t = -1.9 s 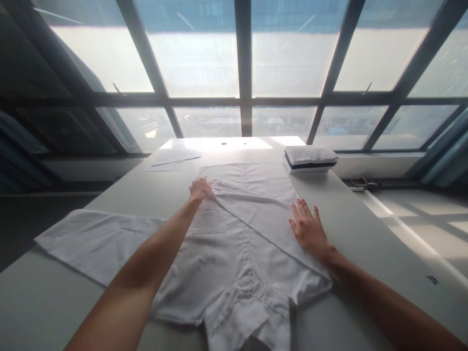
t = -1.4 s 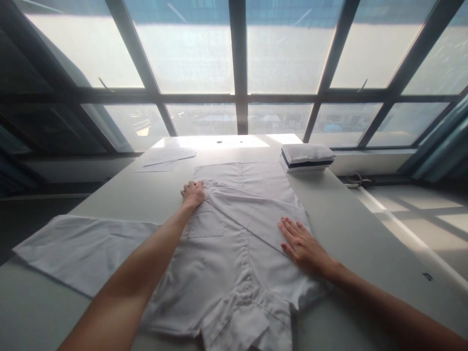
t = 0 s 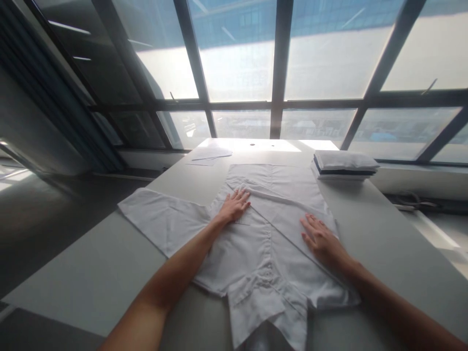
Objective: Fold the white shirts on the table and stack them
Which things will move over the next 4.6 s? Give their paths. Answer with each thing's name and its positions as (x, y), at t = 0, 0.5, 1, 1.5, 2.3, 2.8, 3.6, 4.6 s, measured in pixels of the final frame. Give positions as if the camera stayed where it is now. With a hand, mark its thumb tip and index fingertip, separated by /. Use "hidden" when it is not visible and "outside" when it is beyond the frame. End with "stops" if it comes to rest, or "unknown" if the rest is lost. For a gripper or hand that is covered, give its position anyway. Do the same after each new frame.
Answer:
left hand: (249, 204)/(250, 195) (247, 203)/(249, 197) (243, 211)/(246, 204) (246, 205)/(248, 199) (245, 209)/(248, 201) (245, 209)/(249, 201) (247, 207)/(246, 196) (248, 205)/(248, 196)
right hand: (304, 234)/(301, 221) (305, 236)/(301, 223) (304, 247)/(297, 230) (304, 236)/(300, 223) (308, 245)/(302, 229) (309, 243)/(302, 229) (309, 242)/(303, 228) (309, 239)/(304, 224)

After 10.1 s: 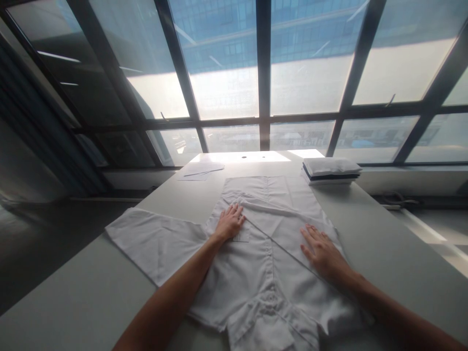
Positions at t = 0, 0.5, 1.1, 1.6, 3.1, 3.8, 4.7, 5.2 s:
left hand: (244, 217)/(243, 208) (244, 217)/(243, 208) (244, 216)/(243, 208) (244, 217)/(243, 208) (249, 219)/(252, 209) (254, 224)/(257, 214) (254, 225)/(258, 214) unknown
right hand: (303, 245)/(301, 230) (306, 244)/(307, 229) (297, 253)/(291, 235) (299, 253)/(292, 236) (298, 249)/(289, 235) (275, 225)/(274, 212) (257, 213)/(258, 206) (266, 201)/(264, 204)

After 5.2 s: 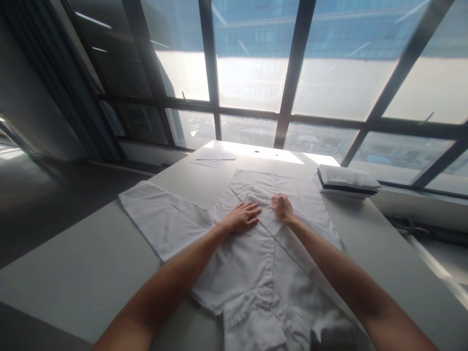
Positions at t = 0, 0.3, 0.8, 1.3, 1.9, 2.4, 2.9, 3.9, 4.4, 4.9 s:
right hand: (274, 200)/(271, 202) (275, 200)/(274, 202) (275, 198)/(274, 198) (262, 205)/(264, 196) (273, 201)/(281, 192) (278, 201)/(285, 196) (279, 201)/(285, 196) (275, 201)/(281, 191) (272, 230)/(271, 217) (295, 268)/(288, 248)

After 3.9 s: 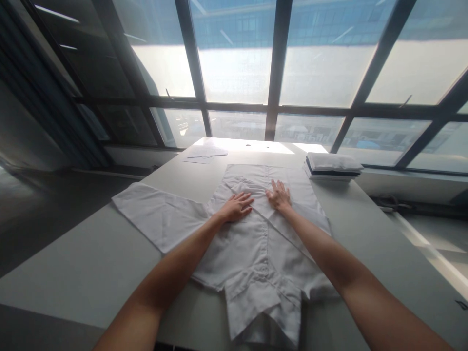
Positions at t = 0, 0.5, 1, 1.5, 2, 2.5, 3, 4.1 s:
right hand: (267, 191)/(272, 181) (265, 217)/(264, 206) (287, 248)/(280, 231) (314, 220)/(317, 210) (294, 235)/(288, 221) stops

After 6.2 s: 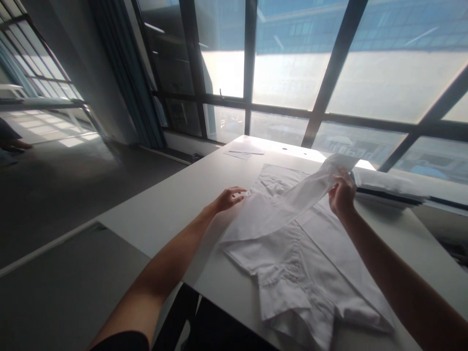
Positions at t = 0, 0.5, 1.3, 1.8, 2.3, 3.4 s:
left hand: (244, 197)/(248, 193) (248, 198)/(253, 192) (256, 228)/(264, 217) (228, 243)/(239, 239) (223, 246)/(220, 252) (249, 190)/(250, 190)

